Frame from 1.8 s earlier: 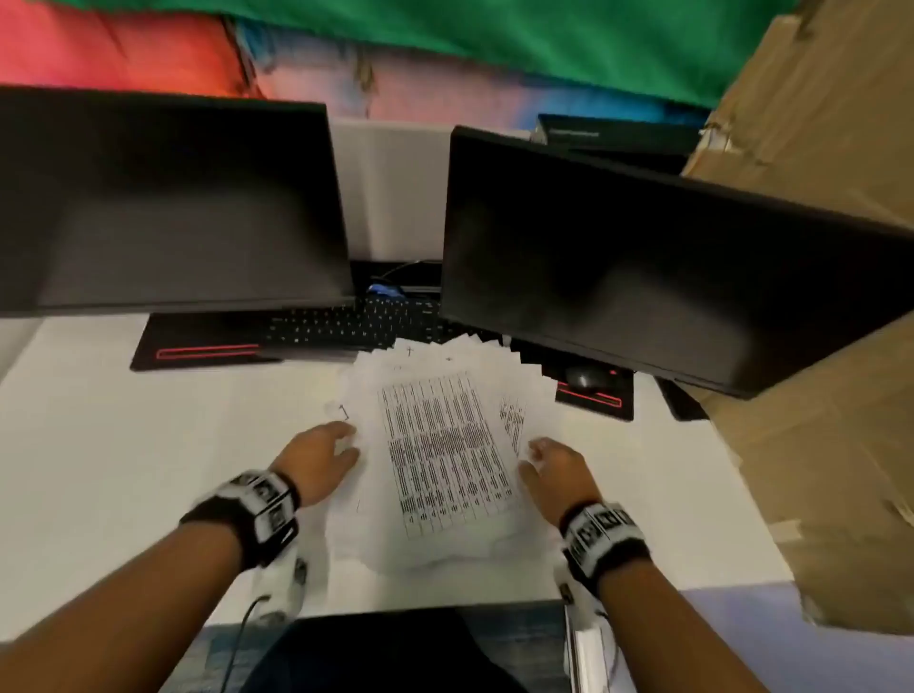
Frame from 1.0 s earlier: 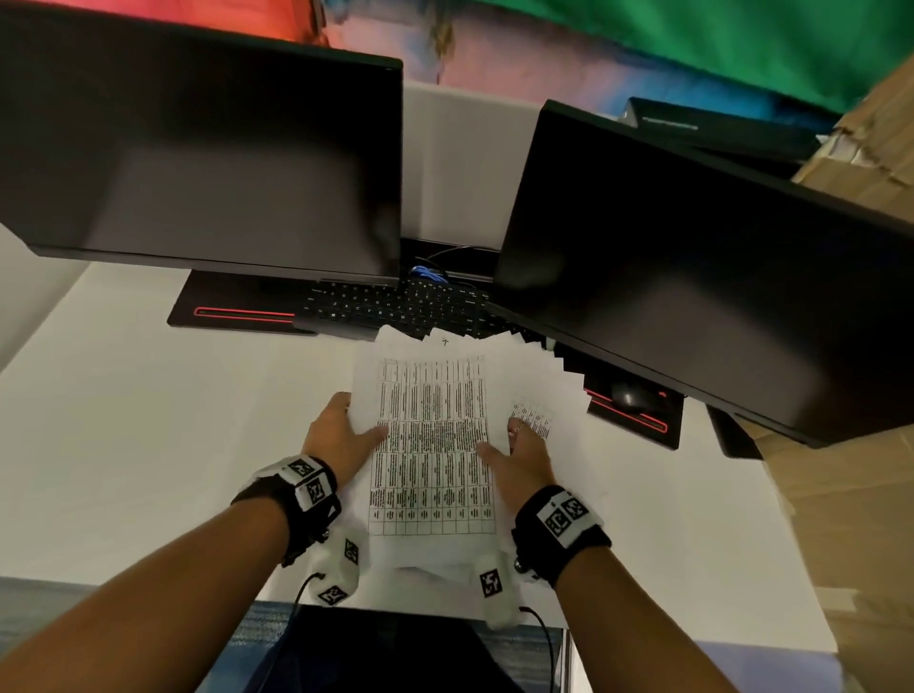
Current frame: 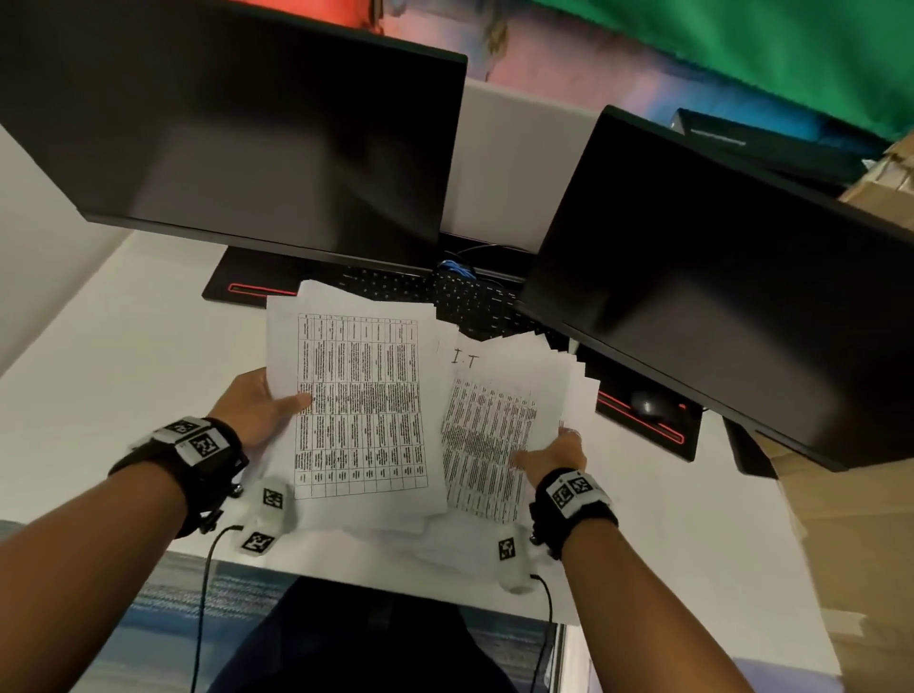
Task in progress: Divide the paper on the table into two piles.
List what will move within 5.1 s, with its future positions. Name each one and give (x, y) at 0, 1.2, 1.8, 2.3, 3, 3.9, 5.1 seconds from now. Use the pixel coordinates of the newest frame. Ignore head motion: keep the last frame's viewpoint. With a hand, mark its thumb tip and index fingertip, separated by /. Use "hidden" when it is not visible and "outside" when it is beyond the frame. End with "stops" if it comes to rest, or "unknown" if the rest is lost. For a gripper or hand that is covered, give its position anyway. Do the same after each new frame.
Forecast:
stack of printed paper sheets: (358, 403) (387, 429) (346, 408) (381, 431) (407, 418) (330, 383) (313, 370)
fanned pile of printed paper sheets: (503, 436) (525, 422) (499, 430) (558, 266) (465, 419) stops
left hand: (317, 395)/(309, 385) (344, 412)/(332, 393) (307, 396)/(300, 378) (341, 411)/(335, 394) (368, 394)/(344, 407) (277, 405)/(268, 394) (257, 390)/(254, 379)
right hand: (514, 457)/(560, 436) (471, 422)/(512, 398) (504, 448)/(548, 425) (585, 317)/(604, 306) (479, 440)/(476, 444) (459, 450)/(525, 425) (490, 449)/(558, 410)

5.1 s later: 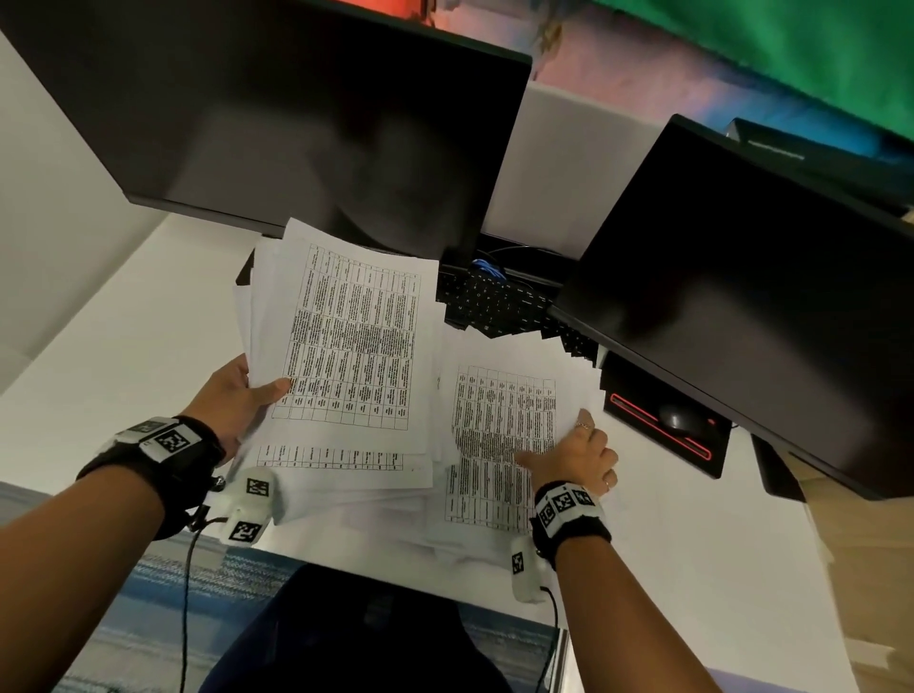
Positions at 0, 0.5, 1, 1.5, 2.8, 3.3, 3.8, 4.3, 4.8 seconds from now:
stack of printed paper sheets: (346, 364) (337, 384) (375, 426) (408, 422) (380, 380) (368, 430) (351, 427) (343, 421) (320, 435)
fanned pile of printed paper sheets: (511, 440) (529, 415) (533, 373) (511, 434) (511, 434) (511, 434) (511, 434) (479, 417) (425, 375)
left hand: (291, 381)/(288, 370) (285, 407)/(278, 394) (356, 400)/(359, 395) (362, 400)/(356, 396) (320, 352)/(312, 367) (308, 405)/(297, 425) (295, 397)/(287, 414) (291, 391)/(281, 407) (291, 359)/(302, 393)
right hand: (516, 453)/(586, 419) (578, 409)/(589, 405) (582, 361)/(602, 346) (478, 418)/(514, 391) (496, 456)/(574, 423) (489, 445)/(553, 392) (484, 451)/(548, 401) (522, 407)/(537, 403) (482, 369)/(512, 351)

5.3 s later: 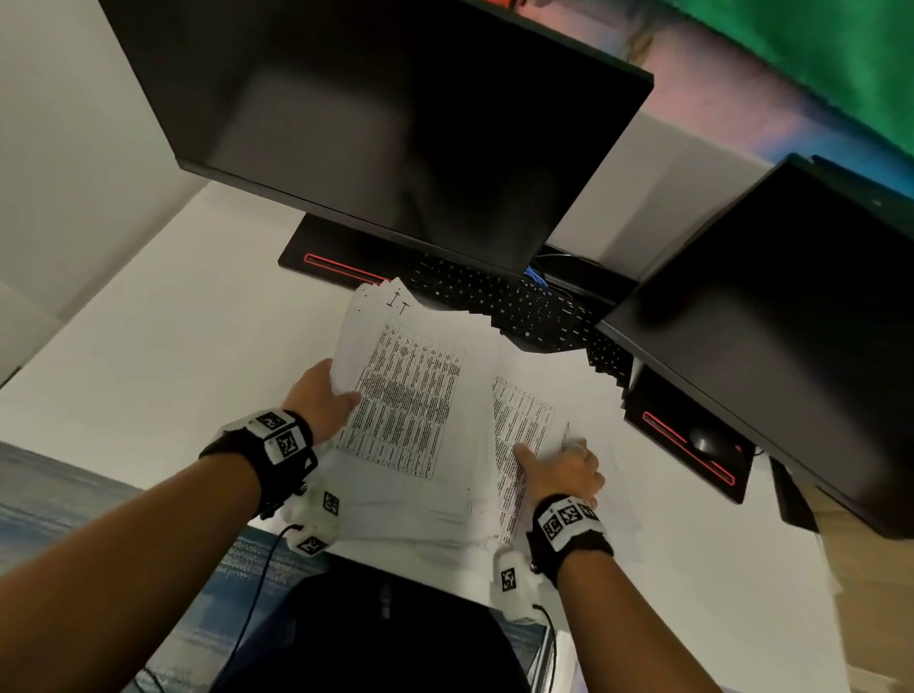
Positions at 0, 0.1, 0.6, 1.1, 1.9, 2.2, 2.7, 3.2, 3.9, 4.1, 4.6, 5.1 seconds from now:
stack of printed paper sheets: (410, 414) (409, 413) (406, 412) (407, 411) (417, 425) (416, 422) (414, 419) (387, 416) (412, 425) (409, 423) stops
fanned pile of printed paper sheets: (543, 443) (543, 443) (542, 452) (547, 440) (560, 443) (560, 443) (544, 441) (526, 371) (545, 457) (545, 457) (543, 458) (601, 367)
left hand: (359, 392)/(348, 379) (359, 391)/(349, 379) (355, 390)/(348, 375) (353, 389)/(348, 377) (379, 388)/(368, 384) (367, 397)/(359, 378) (361, 398)/(354, 381) (367, 394)/(362, 381) (363, 399)/(354, 385) (362, 400)/(352, 384) stops
right hand: (517, 445)/(582, 446) (514, 440)/(575, 439) (547, 450)/(594, 450) (578, 434)/(587, 429) (476, 411)/(505, 395) (545, 454)/(601, 451) (540, 436)/(559, 431) (570, 360)/(589, 346) (564, 449)/(611, 440) (568, 460)/(609, 454) (549, 443)/(584, 451) (624, 362)/(653, 345)

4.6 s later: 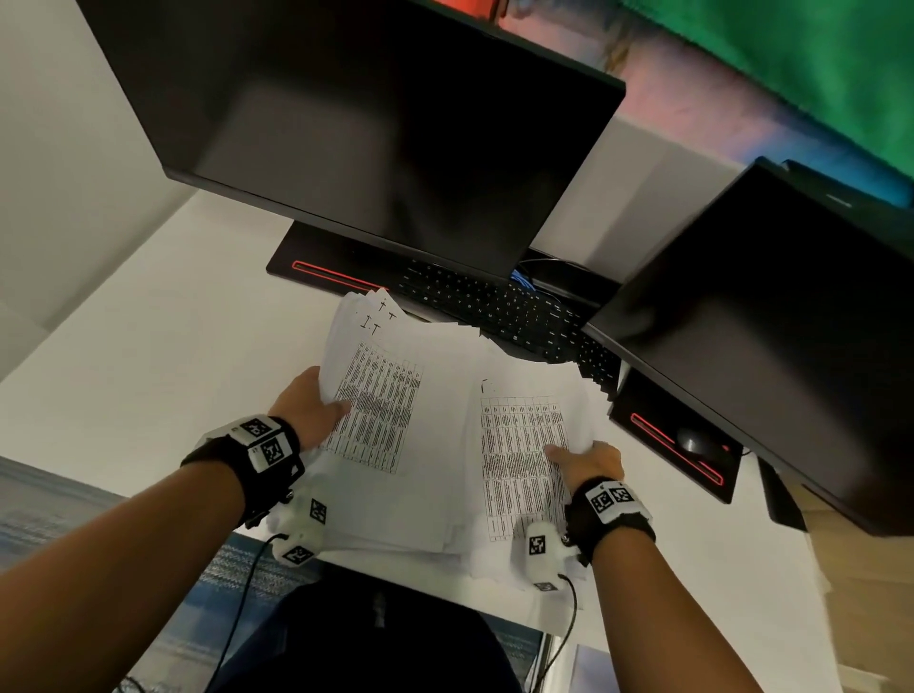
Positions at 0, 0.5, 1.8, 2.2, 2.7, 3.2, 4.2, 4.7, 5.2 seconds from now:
stack of printed paper sheets: (394, 426) (392, 426) (422, 364) (424, 365) (425, 349) (378, 418) (343, 420) (375, 446) (376, 436)
fanned pile of printed paper sheets: (531, 460) (579, 366) (475, 477) (475, 477) (475, 477) (475, 477) (467, 380) (527, 455) (528, 440)
left hand: (347, 402)/(339, 388) (343, 403)/(334, 393) (352, 351)/(349, 321) (372, 357)/(344, 343) (366, 364)/(356, 353) (338, 397)/(331, 397) (324, 363)/(321, 392) (331, 403)/(317, 389) (329, 384)/(312, 390)
right hand: (536, 445)/(572, 452) (604, 361)/(632, 344) (475, 384)/(500, 372) (466, 369)/(508, 321) (445, 396)/(477, 371) (522, 467)/(589, 464) (502, 374)/(530, 358) (545, 457)/(599, 469) (545, 443)/(570, 437)

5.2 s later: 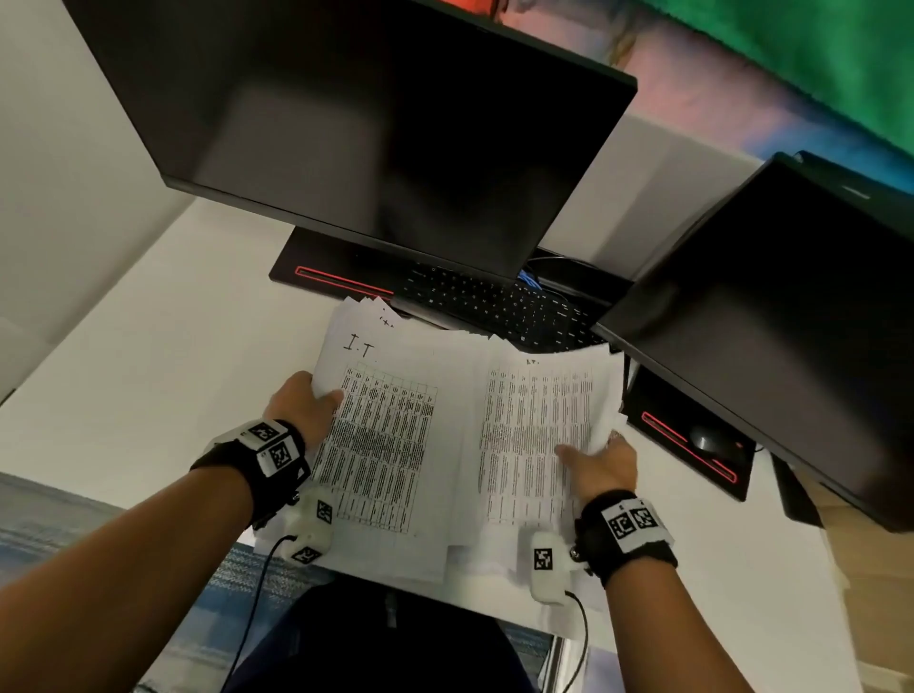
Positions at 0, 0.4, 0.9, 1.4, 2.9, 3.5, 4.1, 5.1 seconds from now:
stack of printed paper sheets: (386, 443) (385, 435) (415, 423) (433, 319) (367, 433) (369, 433) (367, 433) (431, 428)
fanned pile of printed paper sheets: (540, 443) (603, 317) (513, 450) (513, 450) (513, 450) (513, 450) (515, 443) hidden
left hand: (337, 391)/(320, 398) (340, 379)/(322, 407) (361, 390)/(337, 389) (336, 319)/(327, 350) (319, 397)/(307, 403) (324, 397)/(314, 404) (320, 400)/(308, 407) (356, 353)/(363, 396)
right hand: (557, 446)/(583, 439) (641, 335)/(671, 305) (473, 418)/(502, 405) (494, 353)/(513, 333) (550, 457)/(613, 459) (536, 449)/(608, 465) (526, 446)/(561, 455) (501, 433)/(530, 412)

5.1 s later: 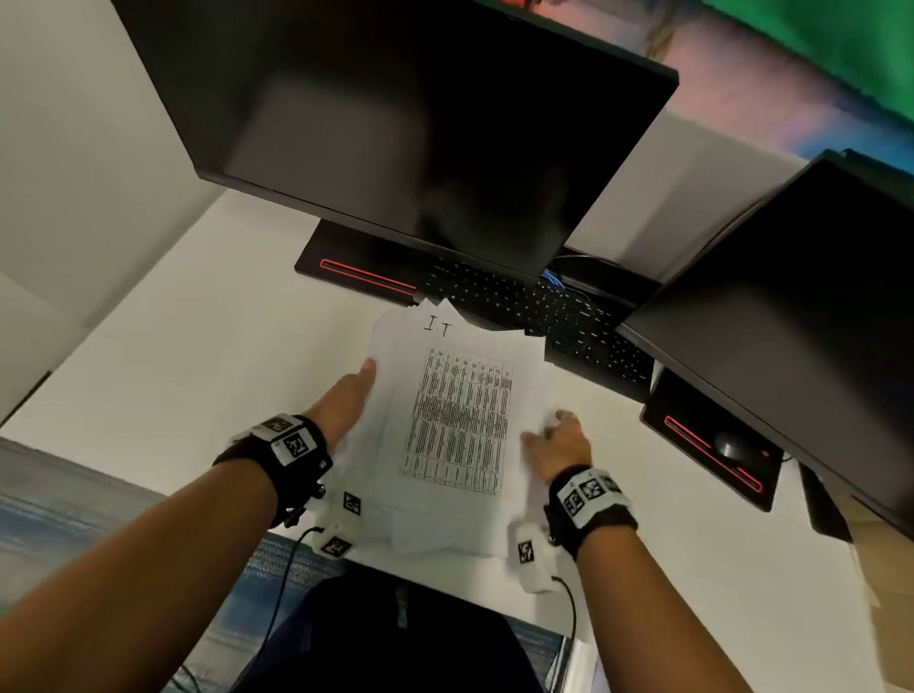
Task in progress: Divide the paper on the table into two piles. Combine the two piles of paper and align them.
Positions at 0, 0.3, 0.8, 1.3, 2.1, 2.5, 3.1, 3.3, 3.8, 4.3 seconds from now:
stack of printed paper sheets: (450, 424) (456, 428) (450, 432) (458, 435) (505, 365) (509, 366) (501, 363) stops
left hand: (378, 347)/(383, 390) (395, 358)/(370, 365) (412, 342)/(381, 336) (422, 363)/(413, 361) (445, 288)/(404, 243) (446, 272)/(442, 241) (414, 246)/(425, 250) (425, 251)/(428, 246) (421, 253)/(426, 243) (439, 258)/(429, 232)
right hand: (521, 432)/(550, 412) (528, 426)/(560, 404) (524, 416)/(546, 404) (497, 411)/(553, 379) (568, 368)/(608, 339) (605, 335)/(631, 321) (626, 333)/(623, 326) (614, 326)/(616, 327) (622, 337)/(622, 332) (571, 345)/(648, 324)

